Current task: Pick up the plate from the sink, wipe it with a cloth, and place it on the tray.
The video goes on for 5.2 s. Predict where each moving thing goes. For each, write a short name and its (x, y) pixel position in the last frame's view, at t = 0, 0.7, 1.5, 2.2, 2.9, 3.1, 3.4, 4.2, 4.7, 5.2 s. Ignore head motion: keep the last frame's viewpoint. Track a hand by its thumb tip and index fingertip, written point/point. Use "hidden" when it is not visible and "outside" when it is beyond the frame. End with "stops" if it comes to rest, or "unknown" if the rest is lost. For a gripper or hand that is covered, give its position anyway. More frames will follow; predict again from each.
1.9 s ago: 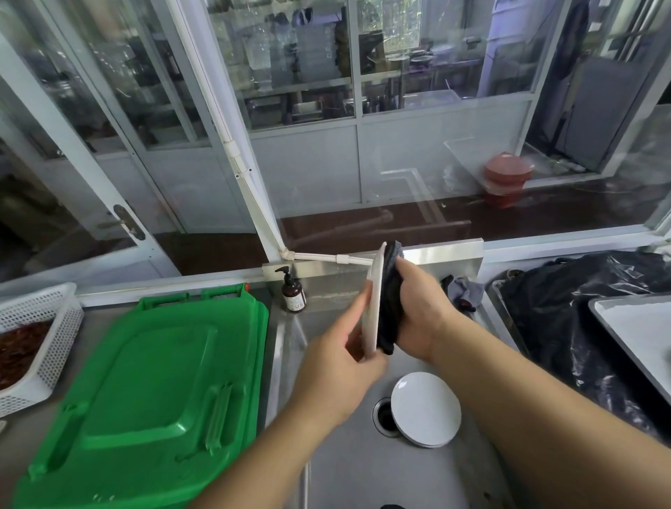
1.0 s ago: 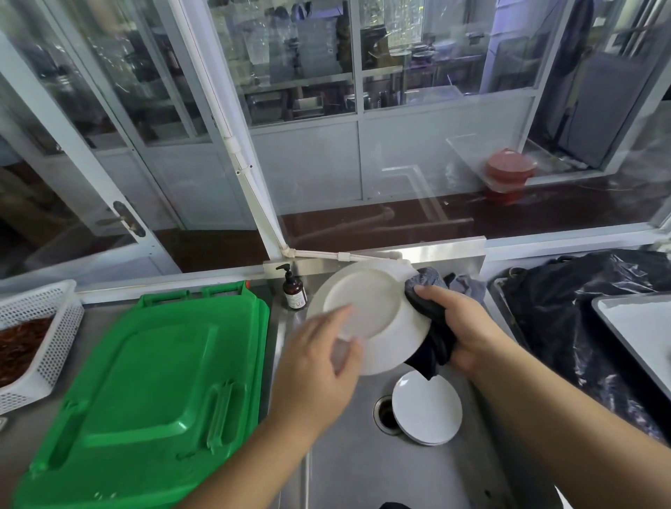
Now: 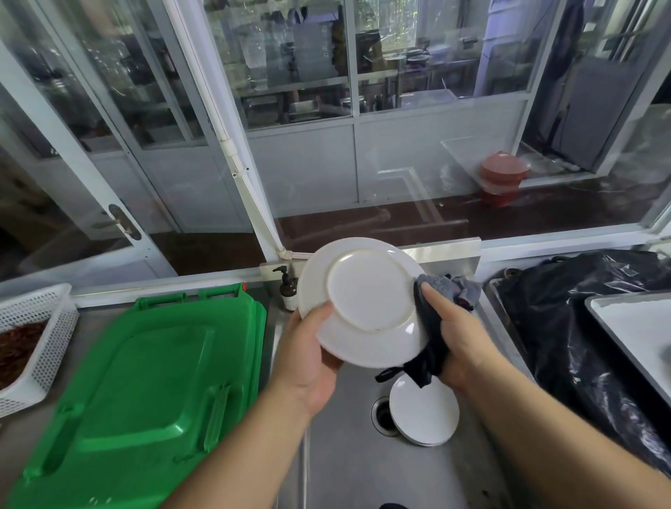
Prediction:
white plate: (366, 301) (356, 283) (348, 291) (367, 316) (359, 310) (356, 301) (358, 297) (350, 288) (384, 318) (358, 285)
dark gray cloth: (431, 331) (417, 317) (413, 316) (437, 312) (430, 313) (425, 312) (411, 337) (388, 297) (390, 269) (382, 327)
left hand: (328, 303)/(334, 289) (309, 281)/(313, 272) (295, 283)/(305, 273) (309, 277)/(332, 283) (301, 276)/(326, 277) (303, 279)/(320, 275) (341, 304)/(346, 287) (338, 295)/(355, 278) (374, 320)/(386, 308) (358, 304)/(369, 292)
right hand: (418, 286)/(405, 294) (407, 268)/(404, 278) (408, 269)/(404, 280) (410, 271)/(402, 284) (409, 272)/(400, 288) (411, 267)/(410, 278) (410, 288)/(403, 306) (373, 302)/(366, 280) (394, 246)/(380, 237) (391, 302)/(379, 287)

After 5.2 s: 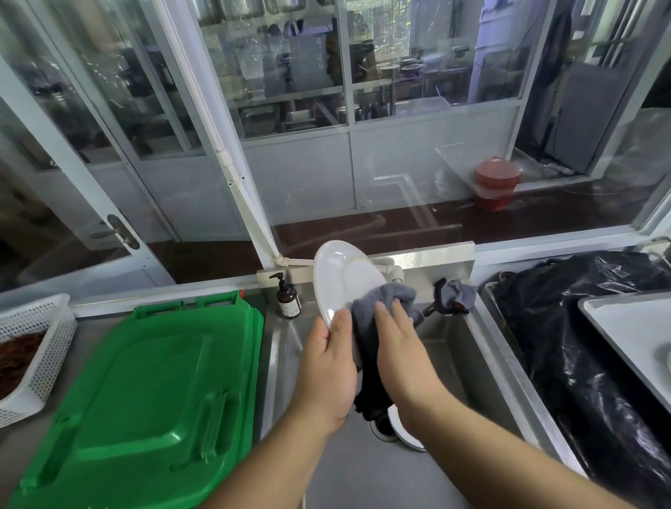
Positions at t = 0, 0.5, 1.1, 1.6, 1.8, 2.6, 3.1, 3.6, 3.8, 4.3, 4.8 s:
white plate: (348, 290) (376, 334) (366, 309) (352, 306) (348, 316) (384, 369) (581, 434) outside outside hidden hidden
dark gray cloth: (372, 331) (365, 278) (387, 314) (402, 349) (404, 365) (465, 427) outside outside hidden hidden hidden
left hand: (347, 307)/(359, 297) (362, 324)/(374, 315) (365, 354)/(371, 350) (353, 353)/(347, 308) (288, 318)/(282, 299) (328, 348)/(339, 333) (489, 394)/(515, 385) outside outside unknown
right hand: (380, 305)/(369, 291) (357, 257)/(344, 242) (393, 262)/(371, 283) (388, 304)/(387, 304) (389, 316)/(387, 315) (444, 389)/(448, 384) outside outside unknown

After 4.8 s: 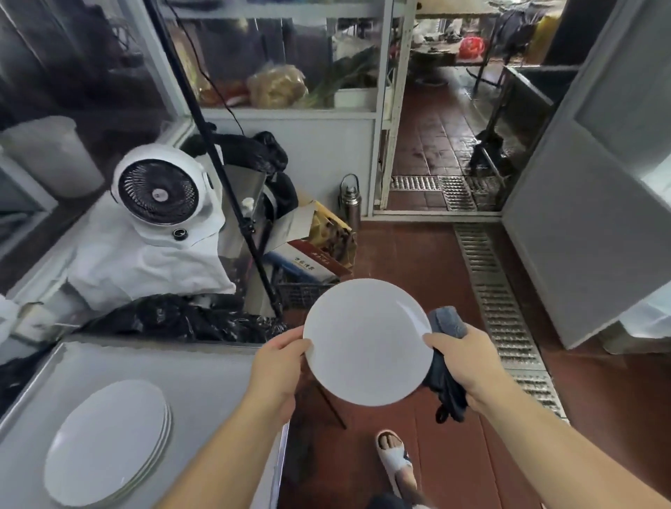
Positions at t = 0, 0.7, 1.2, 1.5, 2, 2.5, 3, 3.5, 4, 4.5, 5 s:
white plate: (368, 342) (247, 352) (146, 435) (117, 442) (94, 437) stops
dark gray cloth: (445, 364) (305, 314) (207, 366) (171, 377) (155, 384) (165, 384) (176, 382) (179, 387) (178, 390) stops
left hand: (311, 351)/(323, 330) (214, 411)/(208, 384) outside/(112, 494) outside outside outside/(63, 502) outside/(60, 501) (113, 498)/(102, 498) (110, 500)/(110, 504) (116, 492)/(108, 496) (108, 495)/(101, 503)
right hand: (426, 336)/(430, 335) (278, 313)/(282, 306) (186, 375)/(195, 366) (153, 384)/(164, 375) (136, 381)/(137, 378) (140, 384)/(147, 374) (145, 384)/(167, 367) (153, 390)/(170, 374) (154, 384)/(169, 377) (156, 385)/(167, 380) (149, 392)/(163, 383)

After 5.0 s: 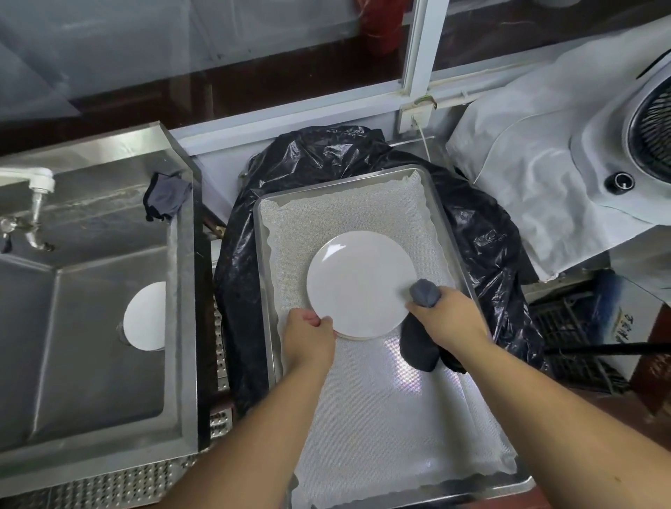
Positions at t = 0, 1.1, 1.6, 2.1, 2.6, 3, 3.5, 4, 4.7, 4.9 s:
white plate: (362, 283) (368, 255) stops
dark gray cloth: (421, 333) (412, 430) outside outside outside outside outside outside (78, 369) (105, 362)
left hand: (323, 316)/(318, 315) (286, 482)/(285, 442) outside outside outside outside outside outside (2, 386)/(24, 371) (44, 364)/(60, 358)
right hand: (412, 301)/(425, 310) (417, 428)/(425, 427) outside outside outside outside outside outside (82, 363)/(84, 365) (106, 354)/(113, 353)

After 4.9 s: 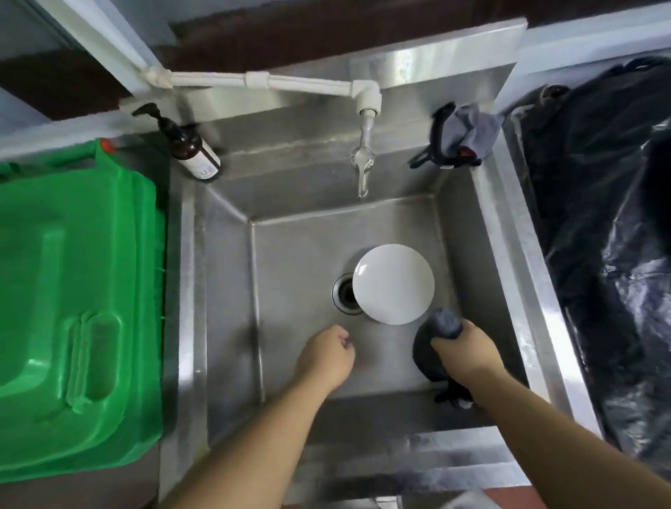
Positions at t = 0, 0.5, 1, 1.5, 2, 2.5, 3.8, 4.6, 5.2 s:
white plate: (393, 283) (393, 283) (392, 285) (382, 293) (348, 323) (319, 325) (266, 248) (311, 337) (283, 277)
dark gray cloth: (435, 348) (428, 338) (430, 338) (428, 347) (421, 364) (342, 341) (343, 232) (325, 173) (420, 267)
left hand: (346, 342)/(347, 334) (359, 308)/(359, 304) (363, 299)/(358, 299) (359, 312)/(354, 306) (328, 346)/(331, 334) (296, 378)/(294, 330) (259, 361)/(184, 278) outside/(198, 367) (197, 377)/(174, 305)
right hand: (438, 340)/(442, 338) (436, 324)/(440, 326) (436, 327)/(439, 328) (437, 337)/(439, 339) (433, 348)/(442, 342) (331, 371)/(318, 318) (284, 297)/(303, 176) (261, 169)/(313, 41) (375, 184)/(386, 188)

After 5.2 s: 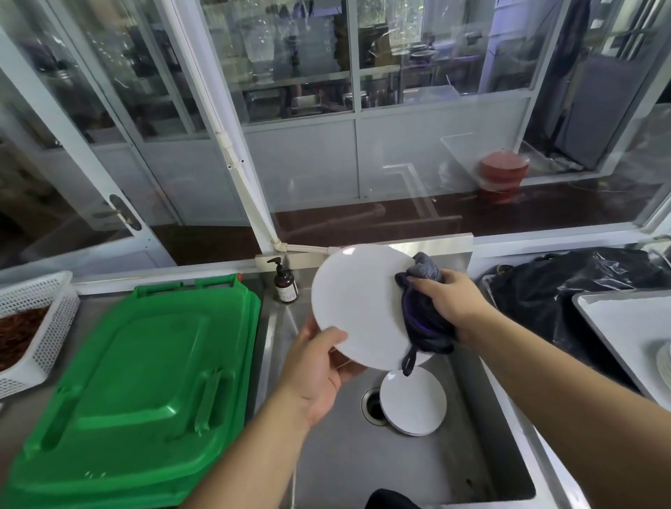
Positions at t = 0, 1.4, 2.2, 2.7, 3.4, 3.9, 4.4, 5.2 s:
white plate: (374, 306) (359, 299) (361, 301) (360, 292) (357, 276) (371, 313) (360, 288) (359, 279)
dark gray cloth: (424, 310) (411, 294) (412, 286) (403, 311) (398, 296) (424, 299) (398, 311) (400, 298)
left hand: (348, 332)/(345, 306) (312, 279)/(325, 286) (314, 270)/(328, 279) (324, 300)/(333, 297) (323, 287)/(343, 282) (317, 283)/(330, 290) (320, 300)/(337, 299) (343, 308)/(349, 279)
right hand: (406, 278)/(409, 281) (403, 257)/(408, 266) (391, 254)/(398, 257) (405, 278)/(408, 279) (405, 259)/(407, 267) (399, 265)/(405, 267) (406, 278)/(405, 283) (390, 296)/(405, 269)

